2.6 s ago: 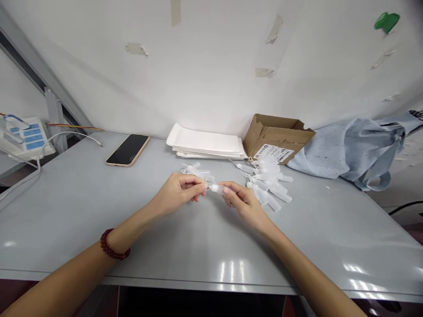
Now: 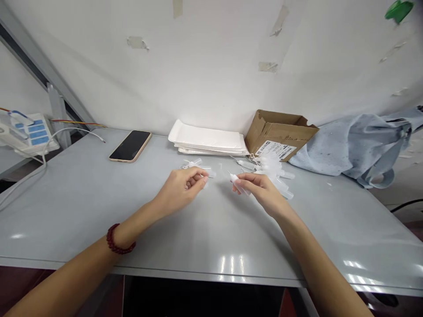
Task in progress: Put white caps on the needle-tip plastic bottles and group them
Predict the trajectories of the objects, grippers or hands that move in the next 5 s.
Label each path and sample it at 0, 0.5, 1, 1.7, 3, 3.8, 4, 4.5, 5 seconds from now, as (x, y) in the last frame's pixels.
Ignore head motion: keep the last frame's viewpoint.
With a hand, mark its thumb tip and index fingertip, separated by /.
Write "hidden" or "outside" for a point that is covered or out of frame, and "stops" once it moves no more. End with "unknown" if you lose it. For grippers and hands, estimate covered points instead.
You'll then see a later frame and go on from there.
translucent needle-tip bottle: (240, 184) (233, 190) (229, 192) (229, 192) (226, 197) (229, 190) (230, 188) (225, 186) (224, 189)
left hand: (208, 179)/(208, 178) (208, 176)/(210, 179) (213, 183)/(211, 192) (214, 184)/(212, 193) (210, 194)/(211, 201) (210, 181)/(209, 190) (211, 181)/(205, 194) stops
right hand: (236, 180)/(235, 191) (230, 186)/(226, 195) (226, 189)/(220, 197) (226, 189)/(219, 197) (222, 193)/(213, 199) (222, 191)/(216, 187) (223, 190)/(218, 183) (223, 190)/(219, 184) (222, 191)/(215, 188)

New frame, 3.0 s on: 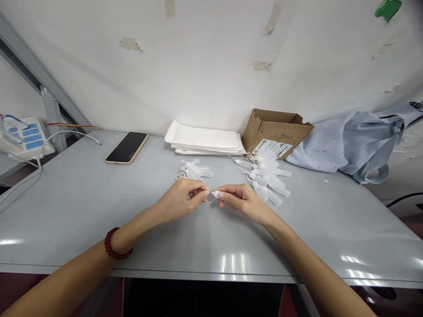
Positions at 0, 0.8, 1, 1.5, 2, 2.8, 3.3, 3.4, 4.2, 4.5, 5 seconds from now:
translucent needle-tip bottle: (223, 196) (226, 190) (227, 187) (222, 186) (221, 189) (190, 182) (190, 184) (190, 184) hidden hidden hidden
translucent needle-tip bottle: hidden hidden hidden hidden hidden (260, 190) (256, 187) (254, 188) (229, 197) stops
left hand: (207, 193)/(208, 201) (207, 181)/(206, 190) (208, 181)/(202, 194) (208, 181)/(204, 193) (207, 183)/(205, 195) (181, 169)/(174, 176) (182, 164)/(176, 174) (184, 163)/(177, 174) (207, 184)/(205, 192) (209, 186)/(207, 195) (212, 187)/(209, 197)
right hand: (218, 193)/(211, 199) (219, 191)/(213, 187) (220, 190)/(215, 183) (220, 189)/(216, 183) (219, 191)/(212, 188) (253, 185)/(263, 192) (253, 190)/(261, 195) (249, 189)/(256, 194) (223, 200)/(226, 198) stops

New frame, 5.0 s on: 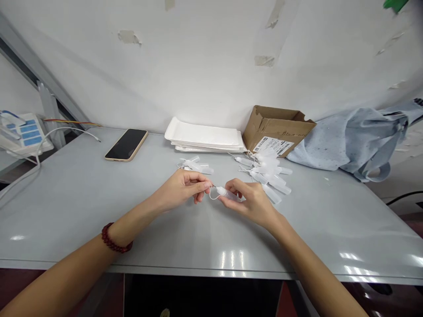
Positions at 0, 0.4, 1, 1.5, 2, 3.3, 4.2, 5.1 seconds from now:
left hand: (212, 184)/(209, 194) (212, 183)/(209, 194) (212, 184)/(209, 194) (212, 185)/(208, 195) (212, 189)/(209, 198) (212, 187)/(206, 197) (213, 191)/(208, 201) (216, 192)/(211, 201)

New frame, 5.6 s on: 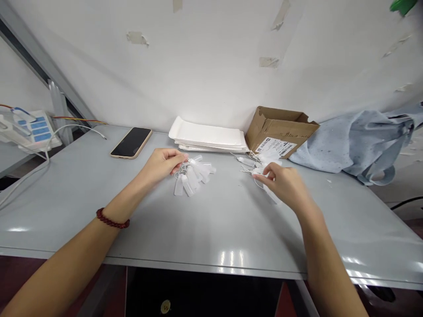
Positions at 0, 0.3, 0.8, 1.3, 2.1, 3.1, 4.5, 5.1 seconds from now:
translucent needle-tip bottle: (273, 194) (274, 194) (258, 184) (231, 196) (231, 199) (235, 192) stops
left hand: (189, 156)/(185, 165) (189, 157)/(185, 165) (193, 155)/(191, 158) (214, 179)/(212, 187) (215, 185)/(211, 197) (212, 183)/(212, 194) (214, 184)/(214, 197) (215, 185)/(213, 198)
right hand: (253, 177)/(264, 179) (266, 190)/(279, 193) (252, 186)/(258, 191) (228, 199)/(231, 200) (225, 203)/(231, 202) (227, 193)/(226, 195) stops

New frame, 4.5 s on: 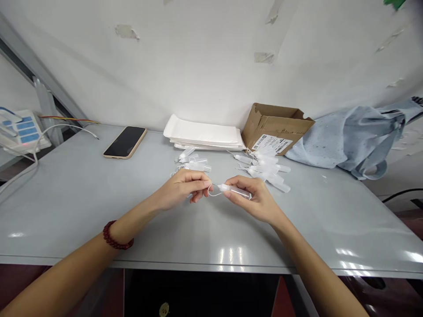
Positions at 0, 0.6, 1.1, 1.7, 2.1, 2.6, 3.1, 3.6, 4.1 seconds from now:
translucent needle-tip bottle: (235, 191) (234, 191) (233, 190) (232, 189) (224, 180) stops
left hand: (211, 183)/(210, 195) (211, 184)/(210, 197) (213, 185)/(212, 197) (211, 181)/(207, 193) (204, 171)/(200, 183) (206, 175)/(202, 187) (206, 178)/(203, 189) (205, 169)/(205, 183) (208, 176)/(203, 189)
right hand: (225, 193)/(223, 193) (224, 192)/(223, 194) (223, 192)/(221, 193) (222, 193)/(220, 190) (227, 185)/(222, 187) (227, 186)/(220, 185) stops

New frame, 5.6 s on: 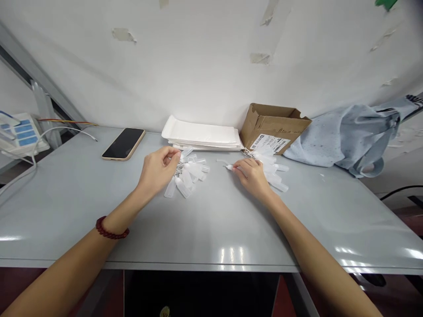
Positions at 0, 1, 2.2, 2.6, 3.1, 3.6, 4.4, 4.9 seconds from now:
translucent needle-tip bottle: (236, 169) (227, 177) (226, 179) (225, 180) (223, 181) (224, 179) (223, 183) (223, 184)
left hand: (180, 155)/(181, 155) (202, 172)/(203, 175) (206, 177)/(208, 180) (207, 178)/(208, 181) (207, 179)/(209, 182) (206, 175)/(205, 184) (208, 180)/(207, 188) (209, 181)/(208, 190)
right hand: (235, 167)/(232, 170) (228, 181)/(223, 175) (226, 184)/(221, 177) (227, 184)/(221, 178) (225, 186)/(220, 180) (226, 184)/(218, 178) (226, 186)/(219, 183) (225, 187)/(219, 185)

